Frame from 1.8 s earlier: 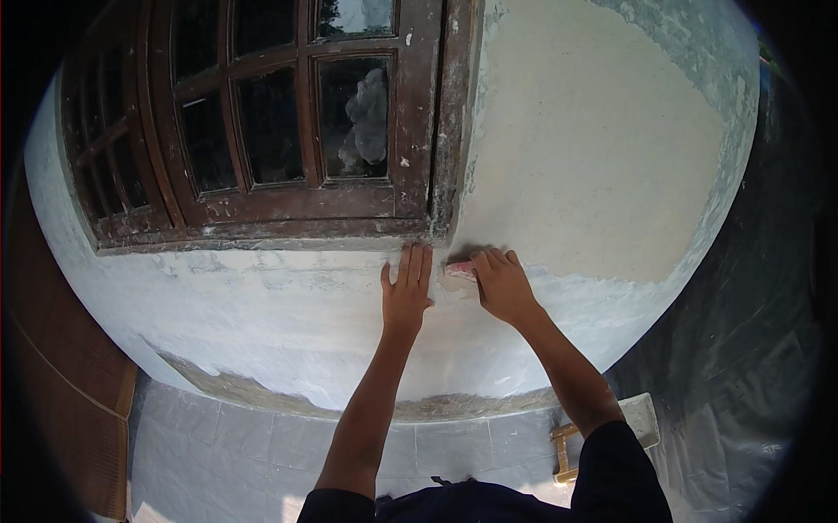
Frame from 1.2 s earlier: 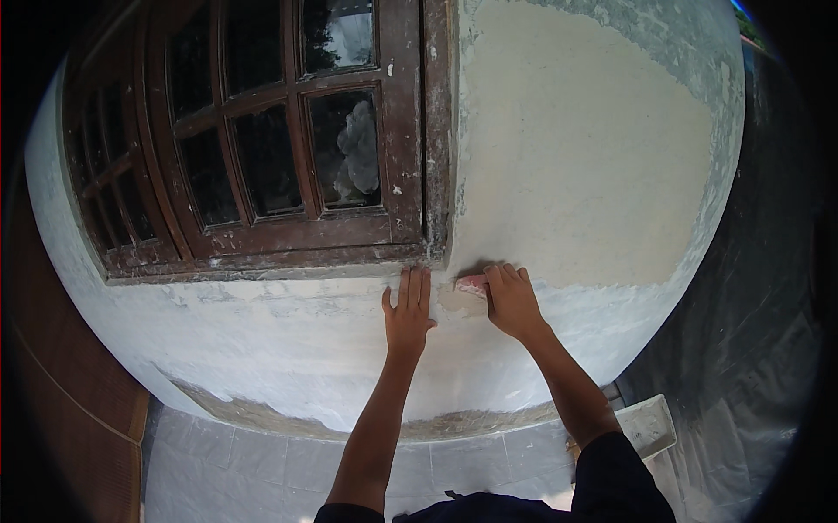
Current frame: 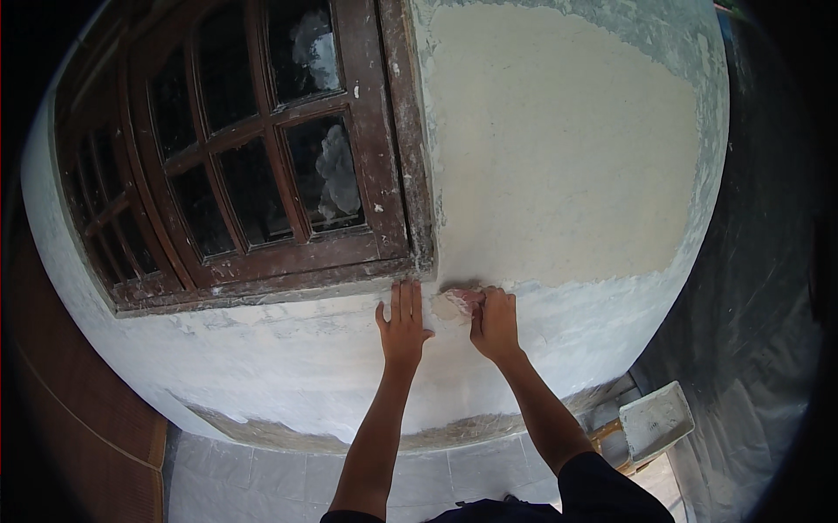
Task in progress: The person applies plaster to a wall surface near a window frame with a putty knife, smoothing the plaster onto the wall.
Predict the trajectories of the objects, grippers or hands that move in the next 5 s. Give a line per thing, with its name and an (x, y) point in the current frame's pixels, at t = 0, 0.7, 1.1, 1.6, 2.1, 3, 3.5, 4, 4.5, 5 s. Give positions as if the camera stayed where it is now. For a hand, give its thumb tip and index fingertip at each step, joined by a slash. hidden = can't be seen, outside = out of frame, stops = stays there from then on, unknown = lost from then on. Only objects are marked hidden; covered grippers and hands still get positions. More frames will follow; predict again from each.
red putty knife: (462, 301) (472, 304) (472, 300) (476, 296) (479, 299) (475, 295) (481, 292) (474, 294) (456, 309) (446, 281)
right hand: (477, 307)/(477, 293) (483, 313)/(488, 297) (480, 308)/(487, 297) (485, 305)/(492, 294) (486, 308)/(492, 297) (487, 304)/(494, 291) (489, 300)/(496, 290) (488, 301)/(491, 289) (469, 306)/(457, 307) (467, 284)/(450, 281)

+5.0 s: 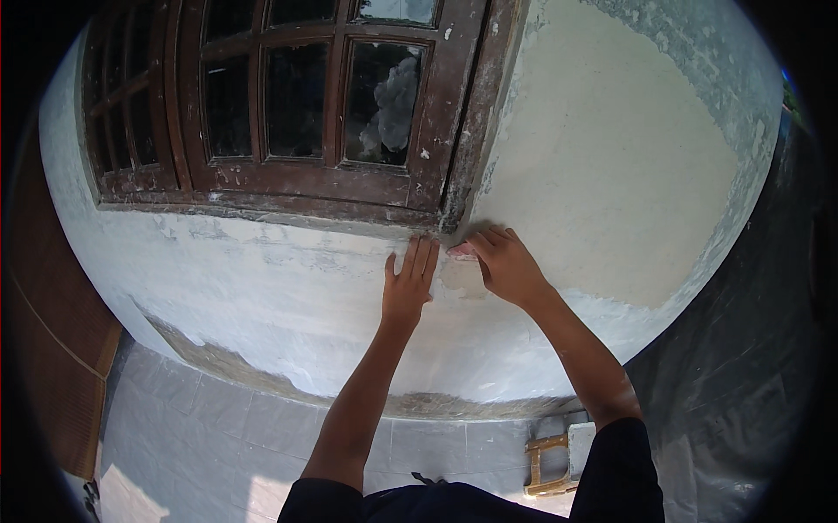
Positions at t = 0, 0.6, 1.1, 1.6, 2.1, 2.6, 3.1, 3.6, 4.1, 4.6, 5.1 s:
red putty knife: (463, 250) (463, 247) (465, 257) (464, 261) (465, 251) (463, 260) (466, 261) (479, 258) (474, 262) (515, 248) (523, 266)
right hand: (482, 259)/(468, 251) (483, 254)/(471, 244) (481, 253)/(471, 244) (486, 257)/(476, 249) (484, 258)/(473, 250) (483, 260)/(473, 250) (485, 264)/(479, 250) (494, 262)/(493, 247) (491, 266)/(489, 251) (530, 257)/(535, 240) (523, 278)/(531, 264)

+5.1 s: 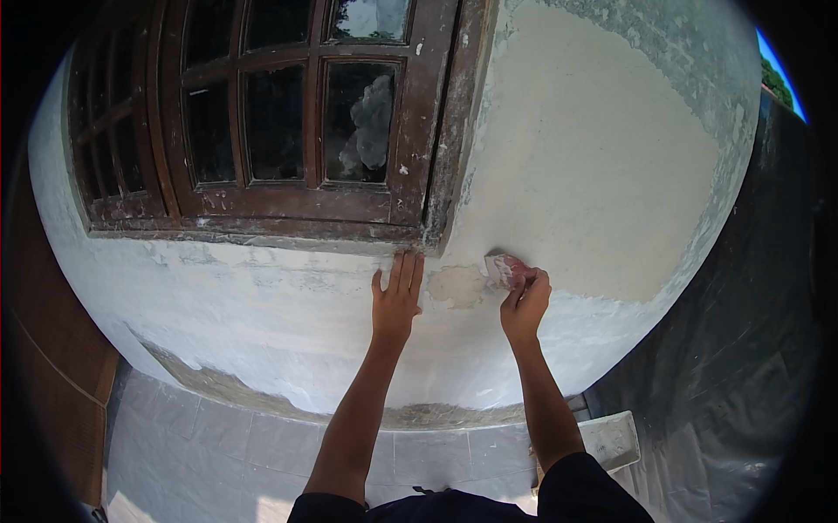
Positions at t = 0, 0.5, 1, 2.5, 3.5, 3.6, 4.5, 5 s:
red putty knife: (508, 272) (479, 285) (476, 281) (493, 305) (483, 314) (484, 317) (461, 313) (475, 314)
right hand: (509, 284)/(517, 269) (493, 290)/(497, 285) (483, 289)/(491, 281) (501, 312)/(509, 308) (483, 318)/(491, 314) (487, 322)/(494, 319) (472, 321)/(483, 317) (476, 323)/(488, 318)

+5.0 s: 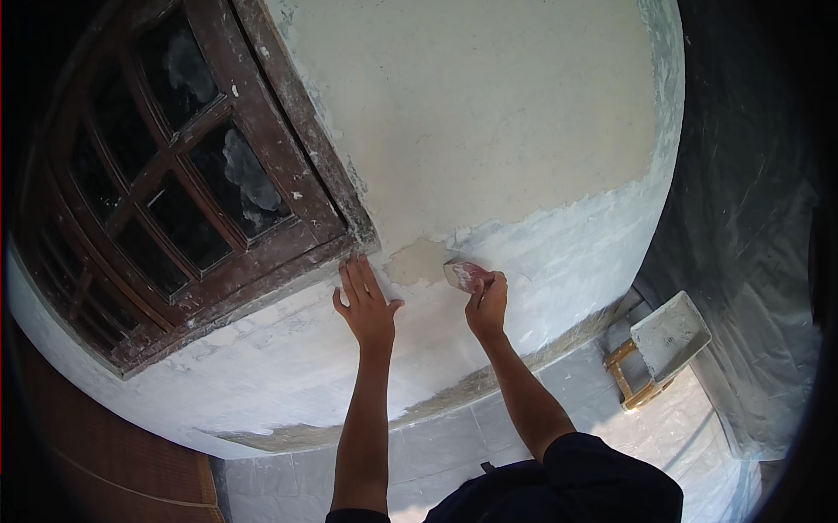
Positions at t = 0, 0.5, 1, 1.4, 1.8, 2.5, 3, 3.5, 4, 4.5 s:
red putty knife: (466, 276) (452, 281) (464, 279) (451, 282) (456, 280) (461, 278) (470, 278) (476, 266) (463, 267) (458, 256)
right hand: (471, 285)/(481, 273) (471, 285)/(473, 275) (476, 284)/(482, 273) (470, 285)/(475, 275) (474, 283)/(479, 275) (471, 282)/(480, 274) (483, 280)/(490, 274) (483, 273)/(488, 268) (479, 268)/(486, 259) (472, 261)/(481, 252)

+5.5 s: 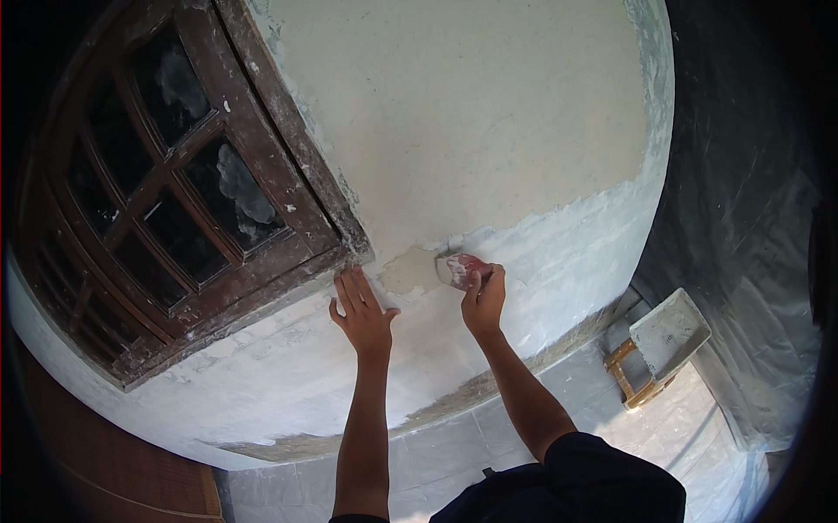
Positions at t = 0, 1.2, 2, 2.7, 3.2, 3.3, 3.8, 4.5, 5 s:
red putty knife: (460, 271) (446, 257) (462, 256) (463, 260) (458, 268) (457, 263) (468, 269) (463, 268) (473, 265)
right hand: (469, 274)/(478, 267) (461, 259)/(466, 249) (469, 261)/(477, 254) (473, 263)/(481, 256) (472, 270)/(481, 262) (474, 265)/(483, 258) (482, 269)/(488, 266) (472, 269)/(479, 266) (487, 265)/(491, 264)

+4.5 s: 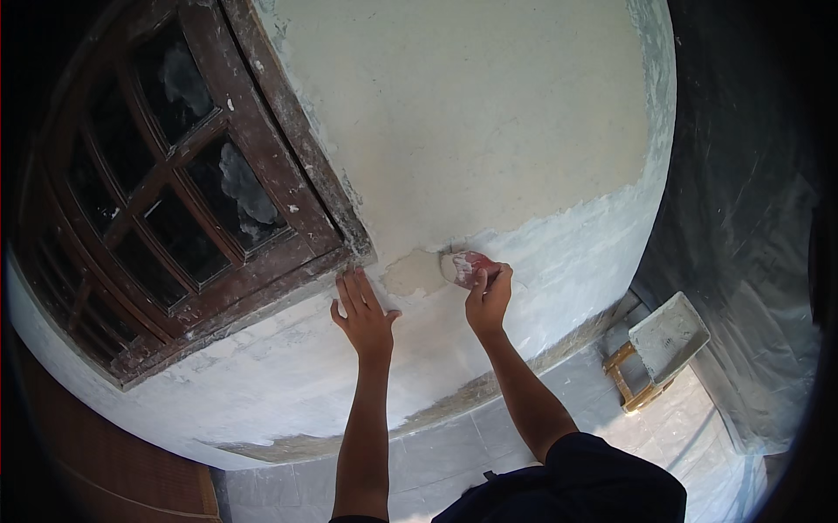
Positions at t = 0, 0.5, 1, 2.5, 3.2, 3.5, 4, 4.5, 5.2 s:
red putty knife: (466, 269) (476, 266) (519, 300) (661, 345) (677, 352) (681, 343) (675, 329) (672, 329) (671, 343)
left hand: (403, 311)/(360, 269) (402, 312)/(360, 269) (446, 332)/(417, 300) (619, 362)/(625, 343) (630, 366)/(636, 348) (638, 368)/(642, 350) (642, 371)/(647, 353) (642, 378)/(646, 361) unknown
right hand: (476, 270)/(483, 267) (491, 266)/(495, 265) (531, 300)/(535, 299) (667, 351)/(669, 352) (685, 356)/(685, 355) (685, 345)/(684, 343) (680, 334)/(674, 329) (677, 334)/(672, 329) (674, 339)/(673, 338)

